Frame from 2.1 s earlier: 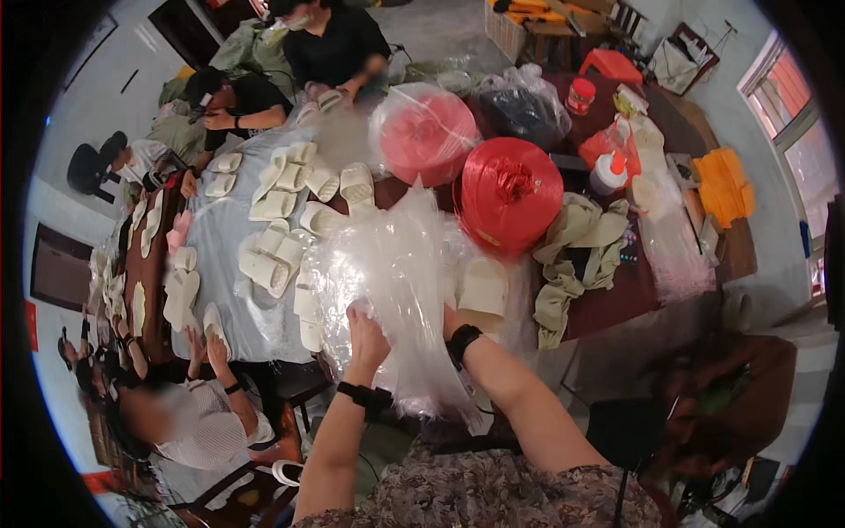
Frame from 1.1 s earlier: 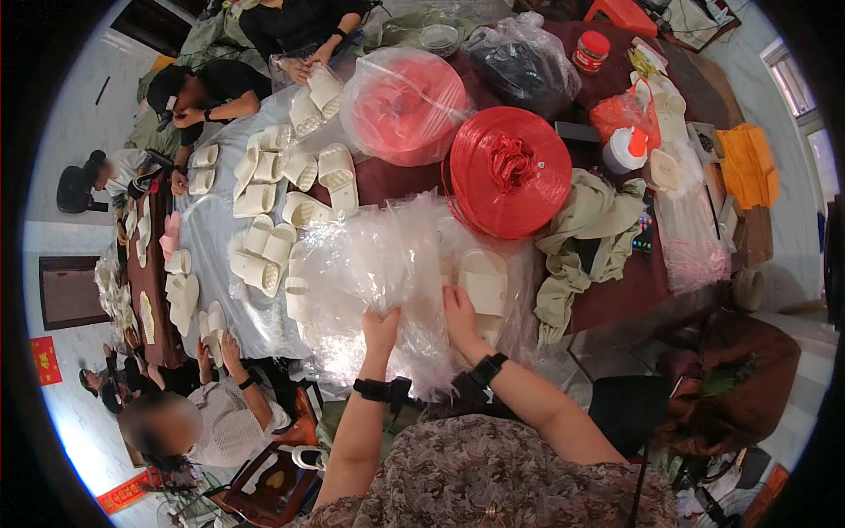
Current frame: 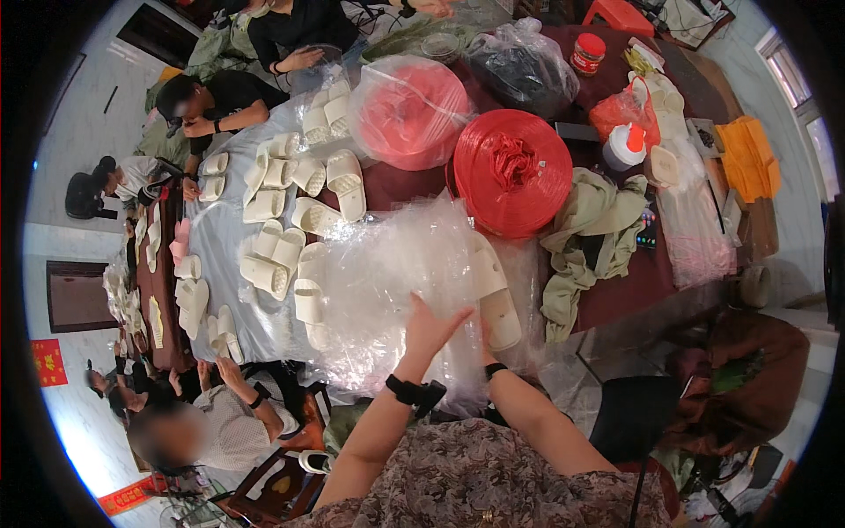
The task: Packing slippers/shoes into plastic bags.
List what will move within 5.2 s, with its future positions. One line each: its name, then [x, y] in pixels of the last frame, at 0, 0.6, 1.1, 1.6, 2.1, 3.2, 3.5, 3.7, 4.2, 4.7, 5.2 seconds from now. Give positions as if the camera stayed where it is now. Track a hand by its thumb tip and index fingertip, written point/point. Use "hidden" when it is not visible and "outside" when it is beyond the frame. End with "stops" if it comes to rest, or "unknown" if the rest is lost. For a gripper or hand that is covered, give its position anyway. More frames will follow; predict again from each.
stack of clear plastic bags: [399, 290] [392, 291] [397, 285] [391, 287] [412, 286] [471, 262] [467, 269] [451, 280] [446, 281] stops
cream slipper: [491, 290] [487, 296] [486, 294] [488, 293] [530, 288] [374, 256] [346, 261] [347, 249] stops
cream slipper: hidden hidden hidden [451, 307] [488, 316] [368, 314] [330, 308] stops
left hand: [464, 308]/[410, 291] [432, 303]/[400, 290] [476, 298]/[412, 281] [438, 301]/[406, 280] [448, 300]/[426, 287] [522, 296]/[499, 277] [495, 286]/[503, 282] [514, 309]/[498, 282] [509, 282]/[454, 263] [474, 289]/[466, 278] [471, 282]/[454, 278]
right hand: [456, 315]/[461, 303] [460, 322]/[461, 315] [450, 320]/[452, 313] [459, 322]/[461, 308] [520, 324]/[524, 316] [367, 286]/[372, 277] [386, 302]/[370, 280] [465, 263]/[455, 246] [520, 227]/[528, 212] [474, 302]/[492, 274] [502, 236]/[506, 182]

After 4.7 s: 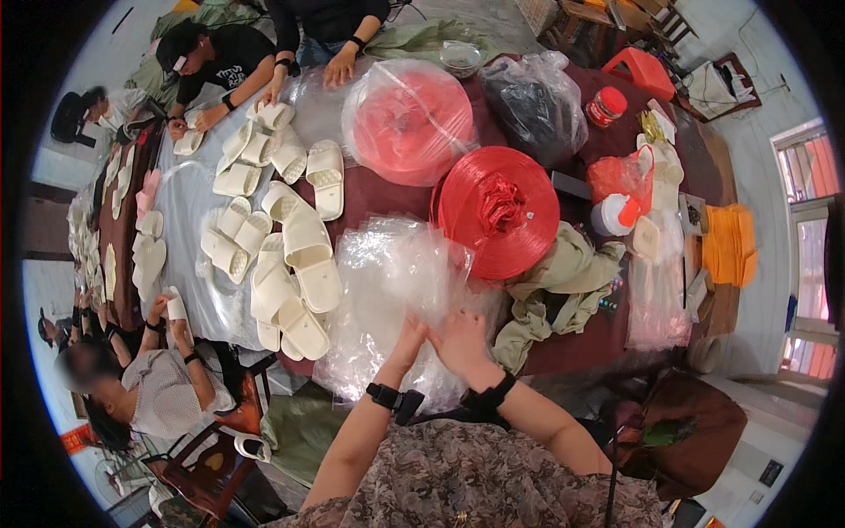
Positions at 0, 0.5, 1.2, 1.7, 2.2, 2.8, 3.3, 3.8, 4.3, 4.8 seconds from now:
stack of clear plastic bags: [399, 309] [402, 305] [403, 307] [412, 304] [413, 305] [414, 307] [409, 311] [420, 318] stops
cream slipper: [291, 309] [291, 309] [291, 309] [291, 309] [291, 309] [291, 309] [291, 309] [291, 309] [278, 303] [276, 320]
red twine roll: [496, 211] [492, 210] [500, 194] [510, 193] [509, 195] [496, 201] [490, 211] stops
left hand: [429, 320]/[423, 305] [428, 312]/[411, 303] [434, 315]/[410, 299] [510, 295]/[457, 265] [474, 277]/[465, 257] [476, 294]/[455, 269] [432, 339]/[405, 304] [422, 375]/[397, 337] [318, 320]/[282, 315] [283, 340]/[280, 332]
right hand: [427, 334]/[450, 310] [468, 278]/[486, 227] [495, 237]/[512, 172] [516, 238]/[527, 173] [508, 246]/[520, 178] [476, 262]/[482, 201] [470, 270]/[471, 219] [440, 362]/[435, 315] [407, 343]/[414, 307] [341, 292]/[328, 271]

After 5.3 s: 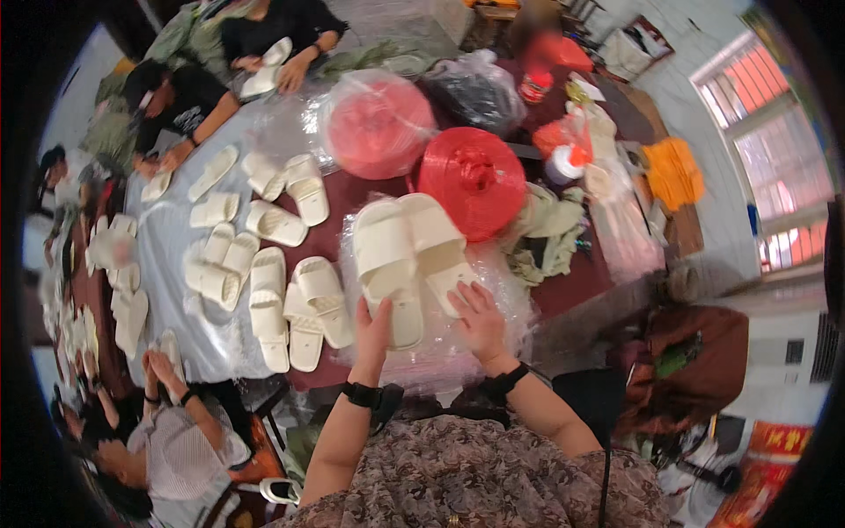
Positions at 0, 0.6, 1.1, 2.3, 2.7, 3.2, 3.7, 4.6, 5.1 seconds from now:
cream slipper: [438, 251] [434, 270] stops
cream slipper: [387, 269] [382, 295] stops
red and black chair: hidden [624, 448] [598, 449] [563, 468] [539, 480] [520, 447] [497, 450] [499, 450] [522, 440]
left hand: [385, 301]/[377, 290] [359, 354]/[342, 337] [409, 393]/[400, 377] [399, 497]/[391, 488] [390, 496]/[382, 484] [367, 436]/[361, 423] [291, 384]/[289, 374] [298, 386]/[297, 376] [296, 410]/[293, 408]
right hand: [461, 315]/[453, 293] [597, 358]/[601, 353] [599, 501]/[601, 513] [570, 490]/[571, 484] [552, 485]/[554, 474] [554, 484]/[559, 479] [533, 515]/[540, 524] [532, 512]/[533, 523] [545, 438]/[562, 435]

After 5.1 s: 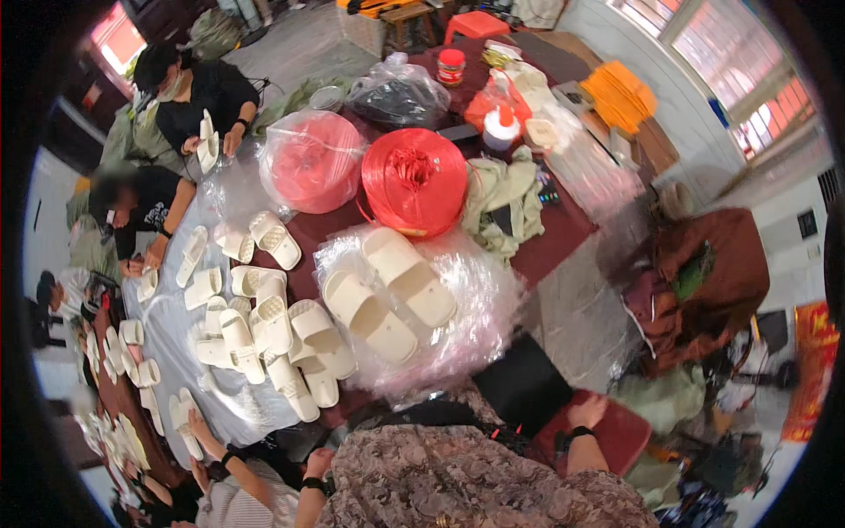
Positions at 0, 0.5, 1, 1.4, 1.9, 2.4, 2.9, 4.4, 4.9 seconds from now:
pale green cloth: [503, 202] [503, 202] [503, 202] [503, 202] [503, 202] [493, 192] [498, 193] [591, 296] [525, 346]
left hand: [333, 451]/[330, 449] [428, 449]/[431, 451] [435, 433]/[435, 438] [394, 412]/[392, 417] [398, 391]/[390, 392] [421, 400]/[407, 393] [450, 399]/[433, 385] [516, 360]/[508, 346] [519, 392]/[518, 390]
right hand: [582, 399]/[598, 390] [545, 348]/[540, 335] [530, 330]/[524, 321] [493, 314]/[488, 305] [520, 300]/[519, 294] [471, 184]/[507, 163] [508, 171]/[509, 154] [612, 297]/[606, 276] [527, 341]/[510, 326]

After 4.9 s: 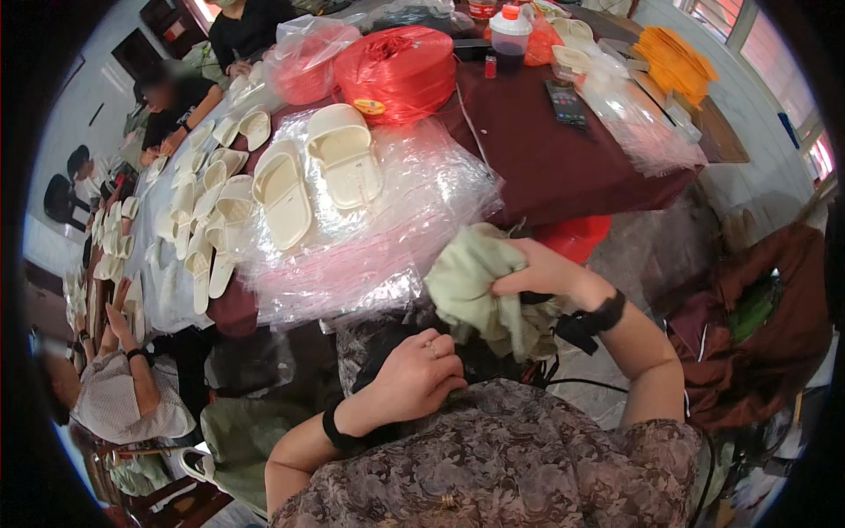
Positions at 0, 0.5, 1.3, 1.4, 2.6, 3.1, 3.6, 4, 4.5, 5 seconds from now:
cream slipper: [343, 156] [343, 156] [343, 156] [343, 156] [343, 156] [343, 156] [343, 156] [340, 151] [347, 129] [453, 73]
cream slipper: [281, 194] [281, 194] [281, 194] [281, 194] [281, 194] [281, 194] [281, 194] [286, 204] [324, 170] [404, 103]
pale green cloth: [486, 290] [453, 338] [481, 325] [483, 324] [463, 317] [463, 317] [463, 317] hidden hidden hidden
left hand: [458, 381]/[455, 373] [442, 397]/[438, 391] [463, 357]/[460, 347] [463, 359]/[461, 349] [443, 336]/[439, 314] [360, 332]/[369, 317] [286, 242]/[271, 220] [353, 262]/[316, 225] [363, 252]/[330, 225] [339, 233]/[331, 188]
right hand: [498, 292]/[476, 261] [439, 362]/[434, 362] [471, 336]/[471, 325] [467, 342]/[468, 334] [464, 282]/[455, 277] [476, 297]/[478, 285] [313, 152]/[313, 152] [301, 188]/[335, 168] [343, 126]/[364, 133] [450, 76]/[440, 102]

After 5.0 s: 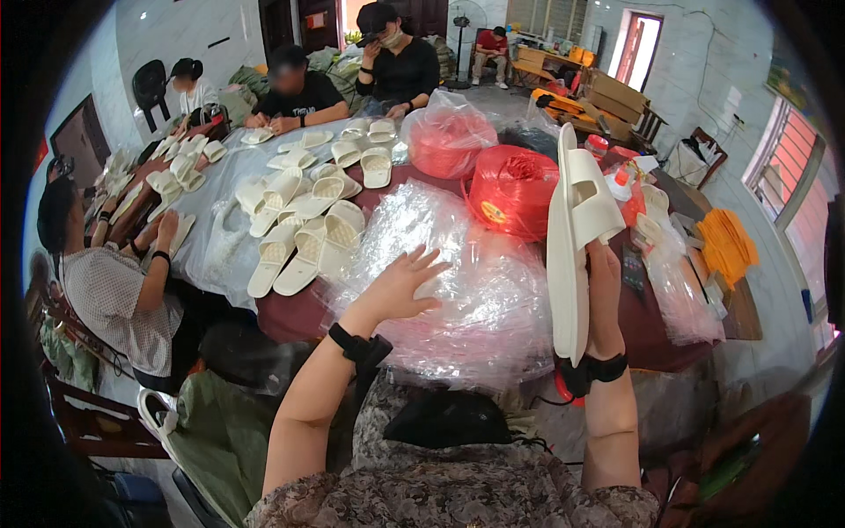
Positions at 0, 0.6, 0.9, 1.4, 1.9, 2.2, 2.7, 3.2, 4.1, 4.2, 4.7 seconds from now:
cream slipper: [590, 231] [575, 274] [504, 271] [440, 317] [520, 303] [521, 303] [519, 301] [506, 308] [488, 260] stops
cream slipper: [570, 248] [564, 310] [462, 336] [417, 393] [487, 355] [488, 354] [479, 351] [472, 365] [437, 292] [435, 285] [430, 283]
clear plastic bag: hidden [431, 282] [413, 238] [441, 254] [437, 269] [456, 255] [432, 258] [438, 269] [456, 262] [451, 267] [452, 289]
left hand: [436, 304]/[447, 265] [427, 343]/[427, 311] [444, 319]/[456, 298] [438, 334]/[449, 319] [434, 304]/[443, 296] [427, 286]/[438, 273] [437, 301]/[450, 281] [454, 315]/[473, 304] [473, 351]/[491, 331] [440, 334]/[439, 299] [425, 333]/[450, 319]
right hand: [589, 233]/[574, 249] [576, 307]/[565, 290] [515, 336]/[502, 324] [451, 380]/[446, 363] [513, 344]/[516, 338] [509, 344]/[515, 350] [495, 340]/[511, 347] [480, 338]/[502, 345] [459, 293]/[465, 288] [462, 287]/[470, 292] [457, 270]/[466, 283]

